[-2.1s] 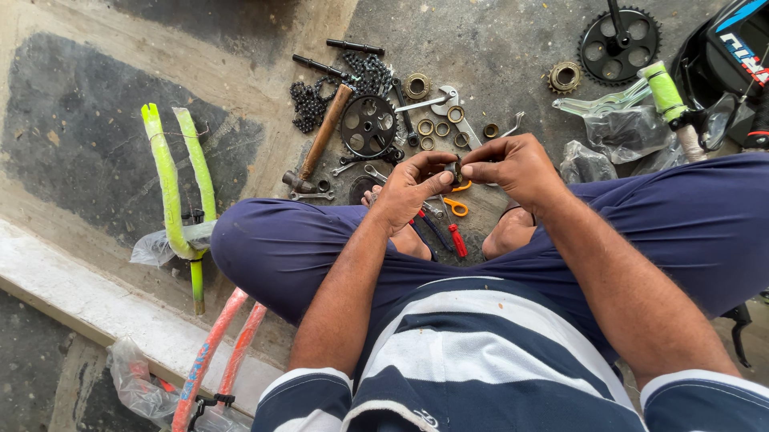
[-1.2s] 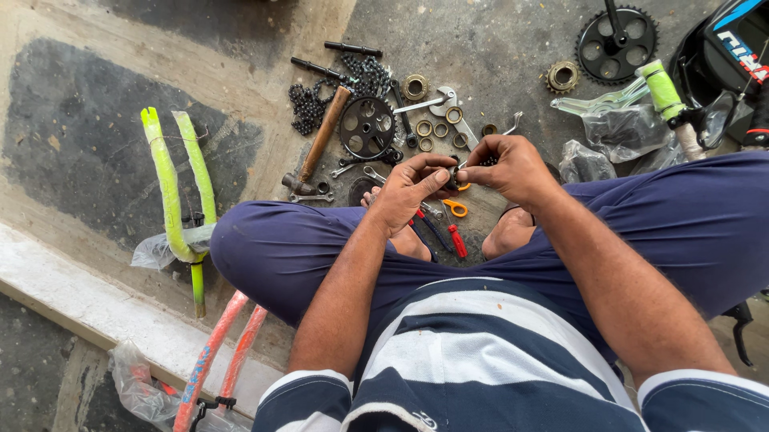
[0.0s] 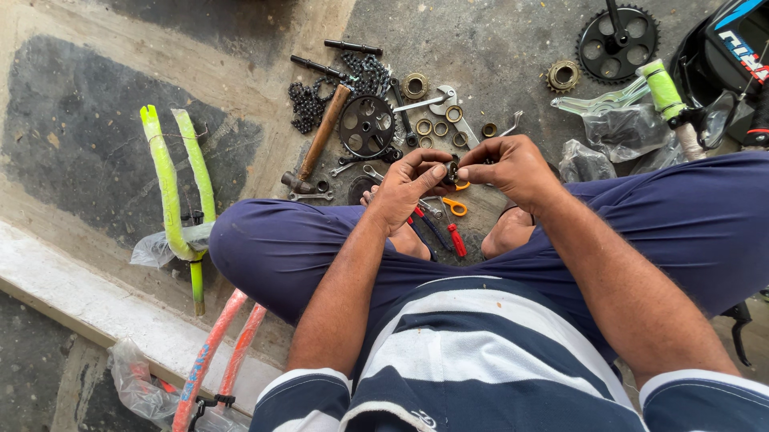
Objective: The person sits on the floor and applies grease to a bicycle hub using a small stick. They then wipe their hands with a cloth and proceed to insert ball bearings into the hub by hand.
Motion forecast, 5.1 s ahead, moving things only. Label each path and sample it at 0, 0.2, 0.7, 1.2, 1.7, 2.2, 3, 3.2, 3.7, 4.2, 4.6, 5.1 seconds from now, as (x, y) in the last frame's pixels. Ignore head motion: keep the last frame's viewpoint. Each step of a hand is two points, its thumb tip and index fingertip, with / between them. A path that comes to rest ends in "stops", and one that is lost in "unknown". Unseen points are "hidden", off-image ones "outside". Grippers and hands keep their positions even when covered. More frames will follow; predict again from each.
small metal bearing cup: (451, 173) (453, 174) (451, 172) (452, 182) (451, 162) (477, 112) (483, 105) stops
small metal bearing cup: (489, 130) (489, 130) (489, 130) (489, 130) (489, 130) (489, 130) (465, 91) (438, 122) (461, 159) (467, 162) (468, 165) (470, 171)
left hand: (442, 168)/(450, 158) (442, 169)/(452, 159) (442, 169)/(452, 159) (446, 177)/(458, 167) (467, 173)/(464, 146) (477, 114)/(492, 91) (478, 95)/(468, 79) (443, 133)/(436, 112) (459, 172)/(462, 141) (464, 167)/(465, 149) (463, 167)/(467, 153) (462, 170)/(470, 156)
right hand: (462, 175)/(463, 166) (466, 173)/(469, 165) (470, 168)/(464, 162) (463, 179)/(469, 169) (532, 110)/(536, 115) (505, 141)/(517, 141) (508, 149)/(496, 142) (505, 141)/(499, 134) (503, 158)/(492, 148) (490, 159)/(480, 151) (487, 164)/(479, 156) (484, 168)/(484, 159)

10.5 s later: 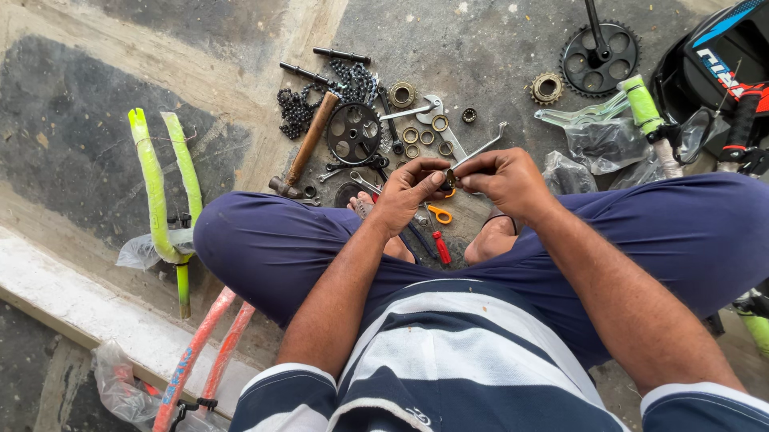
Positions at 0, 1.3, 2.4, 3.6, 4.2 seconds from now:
small metal bearing cup: (448, 180) (450, 186) hidden (515, 157) (515, 157)
left hand: (440, 174)/(449, 166) (439, 174)/(455, 173) (432, 178)/(432, 174) (197, 246)/(147, 247) (275, 285)/(262, 264)
right hand: (466, 181)/(458, 172) (460, 183)/(462, 171) (511, 156)/(516, 144) (567, 152)/(577, 128) (579, 203)/(572, 184)

